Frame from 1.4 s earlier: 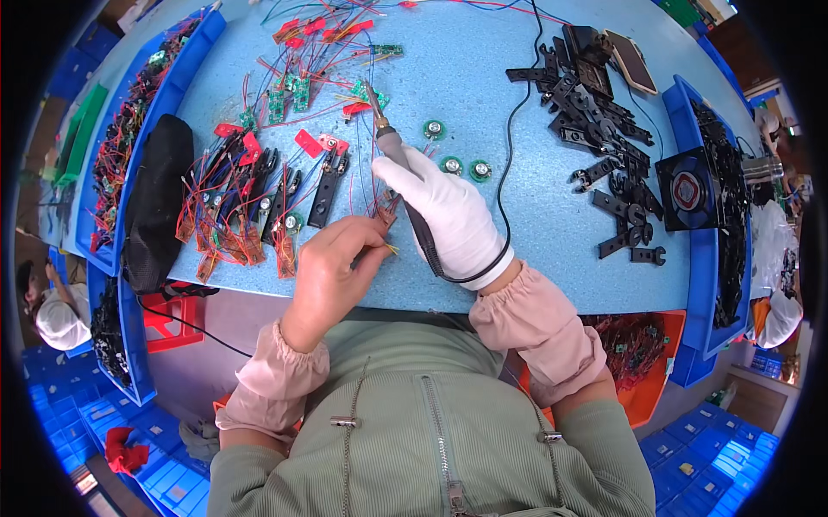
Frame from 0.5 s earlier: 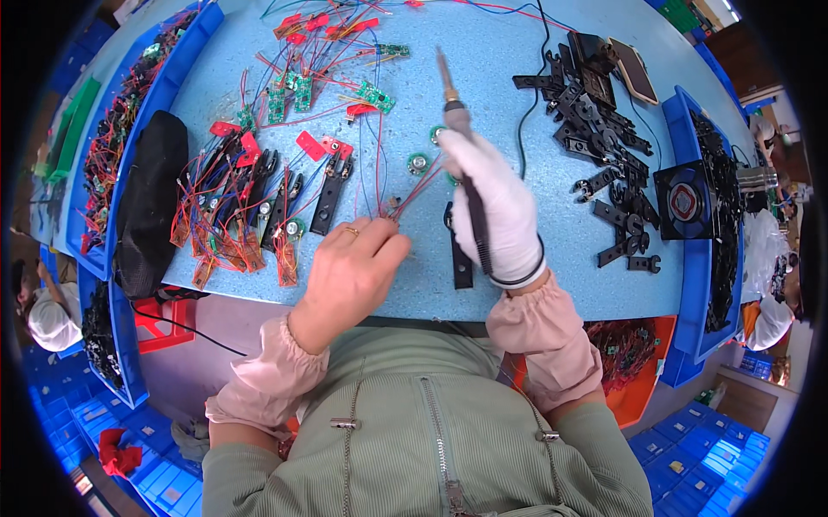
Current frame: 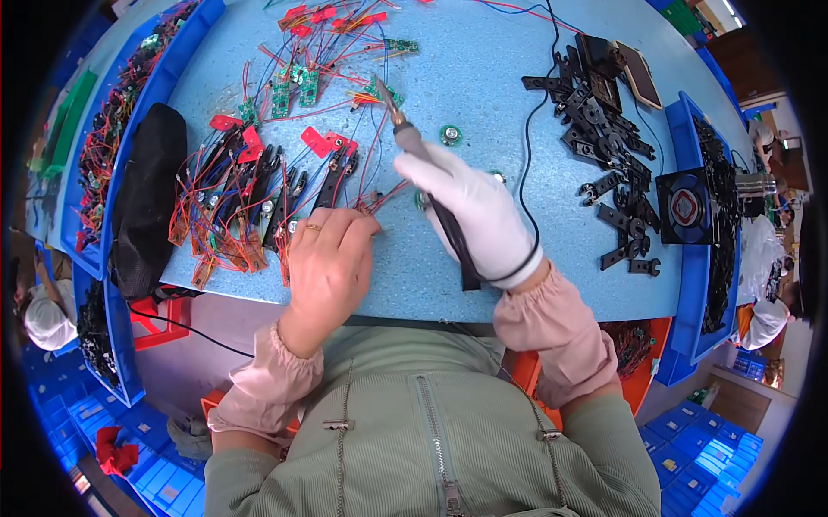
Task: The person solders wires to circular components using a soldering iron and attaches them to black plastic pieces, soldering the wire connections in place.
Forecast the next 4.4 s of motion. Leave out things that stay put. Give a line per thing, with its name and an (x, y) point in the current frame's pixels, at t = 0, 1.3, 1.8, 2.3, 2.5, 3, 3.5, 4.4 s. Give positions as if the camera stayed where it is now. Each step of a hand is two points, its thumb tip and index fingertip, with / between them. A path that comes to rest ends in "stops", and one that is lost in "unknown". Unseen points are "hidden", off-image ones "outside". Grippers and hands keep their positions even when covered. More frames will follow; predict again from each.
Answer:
soldering iron: (422, 165) (471, 183) (525, 259) (521, 261) (517, 262) (514, 265) (534, 253) (427, 176)
orange circuit board with wires: (358, 213) (389, 196) stops
black forked plastic piece: (468, 265) (468, 265) (468, 265) (468, 265) (468, 265) (468, 265) (468, 265) (475, 286)
left hand: (361, 239)/(372, 226) (407, 226)/(415, 221) (406, 223)/(412, 223) (405, 222)/(413, 224) (406, 224)/(413, 224) (406, 223)/(414, 222) (407, 224)/(415, 222) (405, 233)/(412, 226)
right hand: (439, 205)/(403, 152) (462, 222)/(452, 180) (532, 259)/(519, 244) (523, 266)/(512, 249) (521, 269)/(512, 252) (515, 275)/(507, 261) (520, 276)/(524, 245) (440, 217)/(412, 163)

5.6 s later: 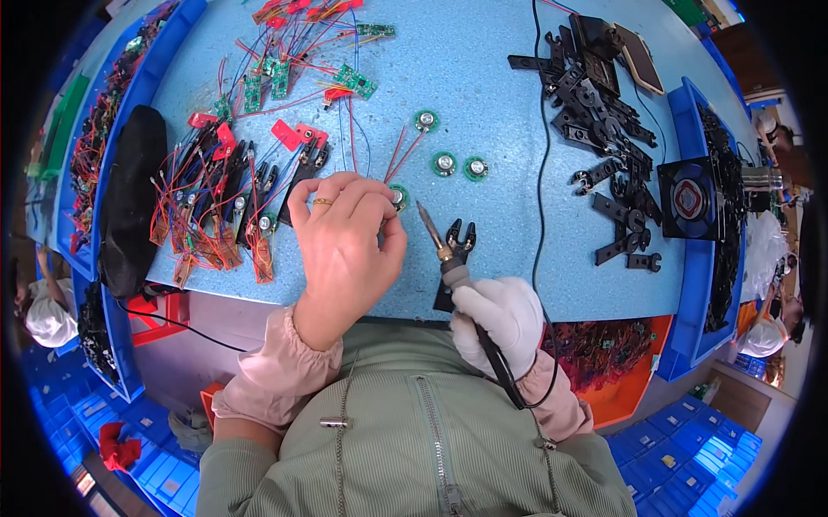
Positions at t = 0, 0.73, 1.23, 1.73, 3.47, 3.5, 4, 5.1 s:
soldering iron: (467, 299) (457, 299) (459, 299) (464, 291) (486, 264) (485, 260) (453, 192) (473, 204)
orange circuit board with wires: (370, 187) (370, 190) (370, 190) (370, 190) (372, 190) (372, 190) (374, 188) (363, 218)
black forked plastic piece: (452, 265) (452, 265) (452, 265) (452, 265) (452, 265) (452, 265) (434, 244) (434, 243)
right hand: (452, 308)/(454, 288) (442, 310)/(439, 296) (446, 308)/(442, 296) (451, 306)/(450, 292) (466, 297)/(465, 266) (469, 293)/(466, 260) (434, 243)/(433, 186) (454, 231)/(462, 193)

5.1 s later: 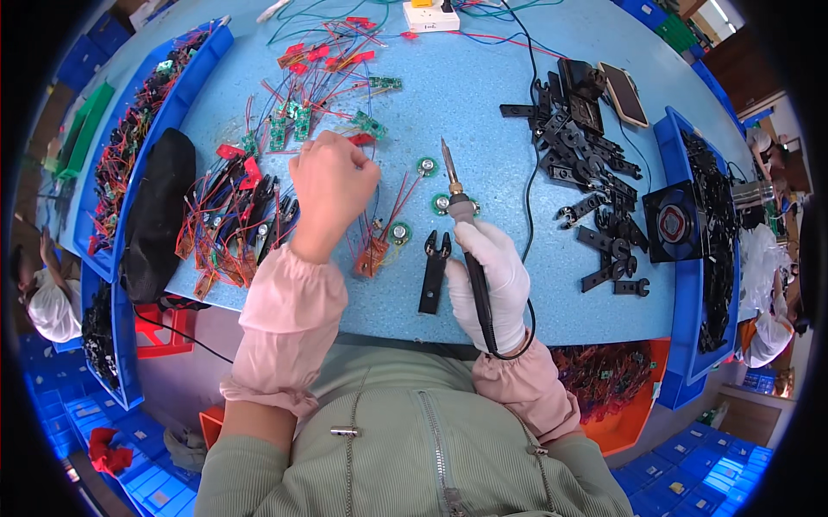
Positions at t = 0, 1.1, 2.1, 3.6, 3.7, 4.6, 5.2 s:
soldering iron: (468, 239) (468, 205) (512, 288) (502, 303) (503, 304) (444, 272) (454, 250)
orange circuit board with wires: (371, 252) (393, 221) (343, 259) hidden (339, 268) stops
round green speaker: (400, 233) (398, 228) hidden (364, 242) stops
left hand: (360, 163)/(355, 165) (426, 211)/(431, 207) (399, 263)/(403, 258) unknown
right hand: (452, 264)/(458, 229) (445, 218)/(447, 203) (494, 310)/(497, 292) (494, 321)/(494, 297) (499, 322)/(494, 301) (419, 309)/(427, 273) (438, 284)/(439, 239)

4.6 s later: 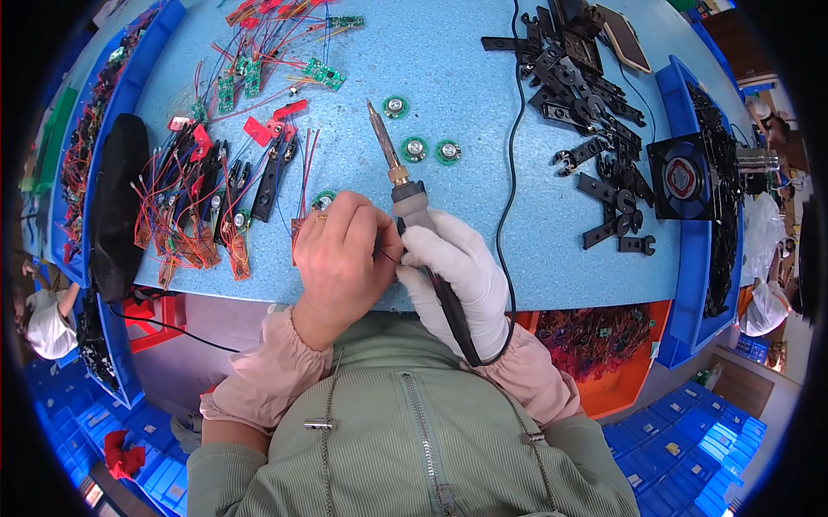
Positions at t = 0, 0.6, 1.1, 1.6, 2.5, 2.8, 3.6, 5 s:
soldering iron: (420, 230) (432, 204) (438, 189) (498, 278) (502, 283) (504, 285) (590, 108) (582, 89)
black forked plastic piece: (400, 233) (406, 229) (400, 219) (407, 210) (410, 208) (412, 207) (416, 205) (307, 185)
left hand: (378, 228)/(381, 226) (378, 230)/(382, 218) (395, 224)/(396, 221) stops
right hand: (395, 274)/(399, 233) (416, 243)/(411, 190) (439, 230)/(416, 168) (480, 299)/(484, 276) unknown

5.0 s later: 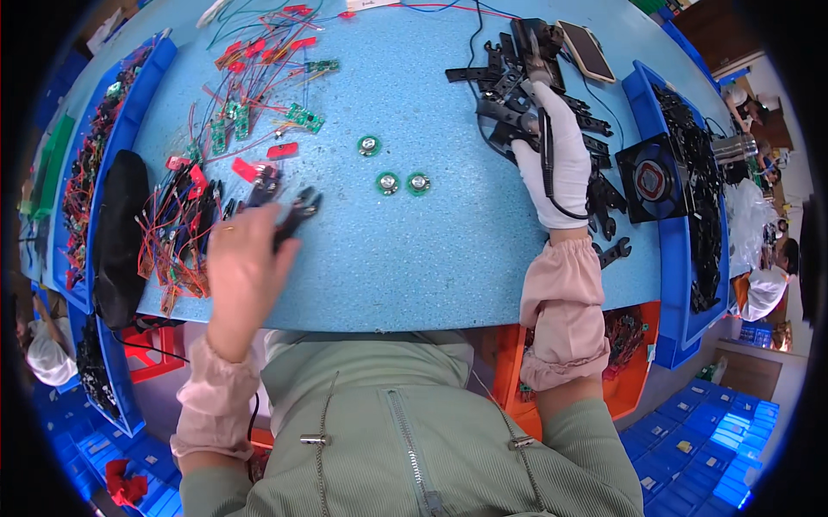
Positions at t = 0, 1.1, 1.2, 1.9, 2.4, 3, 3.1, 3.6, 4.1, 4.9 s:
soldering iron: (542, 109) (450, 225) (448, 221) (478, 166) (469, 170) (442, 160) (431, 149) (362, 125) (369, 179) (357, 179)
black forked plastic piece: (292, 220) (287, 203) stops
black forked plastic piece: (507, 119) (432, 243) (429, 243) (436, 243) stops
orange circuit board with wires: hidden (242, 111) (242, 109) outside (308, 191) (314, 184) (285, 178) (355, 207) (334, 223) (333, 214)
round green speaker: (369, 145) (369, 145) (369, 145) (369, 145) (369, 145) (369, 145) (369, 145) (362, 158) (363, 213) (364, 213)
left hand: (294, 251)/(284, 214) (236, 132)/(238, 119) (239, 123)/(243, 112) outside (316, 236)/(310, 224) (308, 193)/(304, 187) (308, 191)/(303, 185) (351, 234)/(353, 230) (337, 250)/(337, 243) (337, 234)/(343, 229)
right hand: (523, 148)/(534, 86) (448, 282)/(443, 212) (445, 274)/(442, 204) (450, 208)/(467, 154) (452, 211)/(457, 154) (435, 206)/(431, 142) (424, 197)/(418, 129) (373, 161)/(343, 104) (385, 227)/(342, 164) (370, 216)/(336, 164)

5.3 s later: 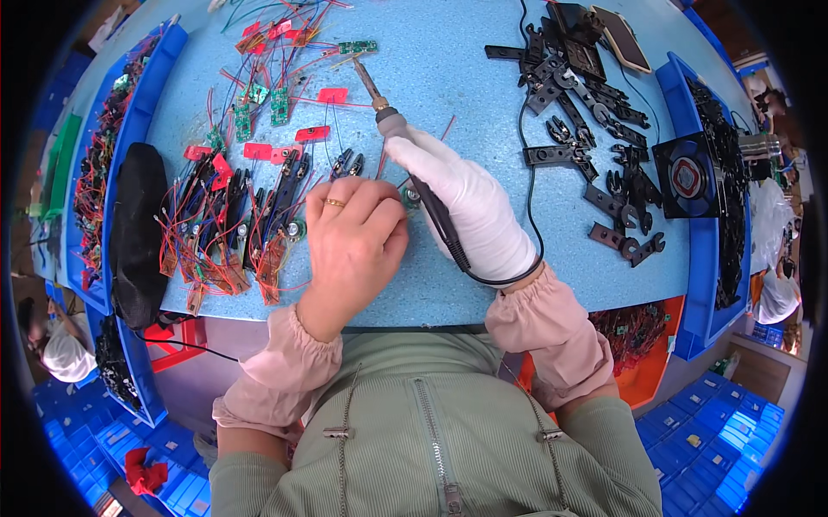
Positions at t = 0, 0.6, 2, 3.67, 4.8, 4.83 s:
soldering iron: (409, 158) (523, 260) (514, 258) (523, 252) (416, 175) (418, 175)
right hand: (413, 195)/(389, 143) (523, 276)/(526, 251) (507, 275)/(501, 256) (512, 276)/(511, 247) (420, 211)/(394, 161) (421, 211)/(395, 161)

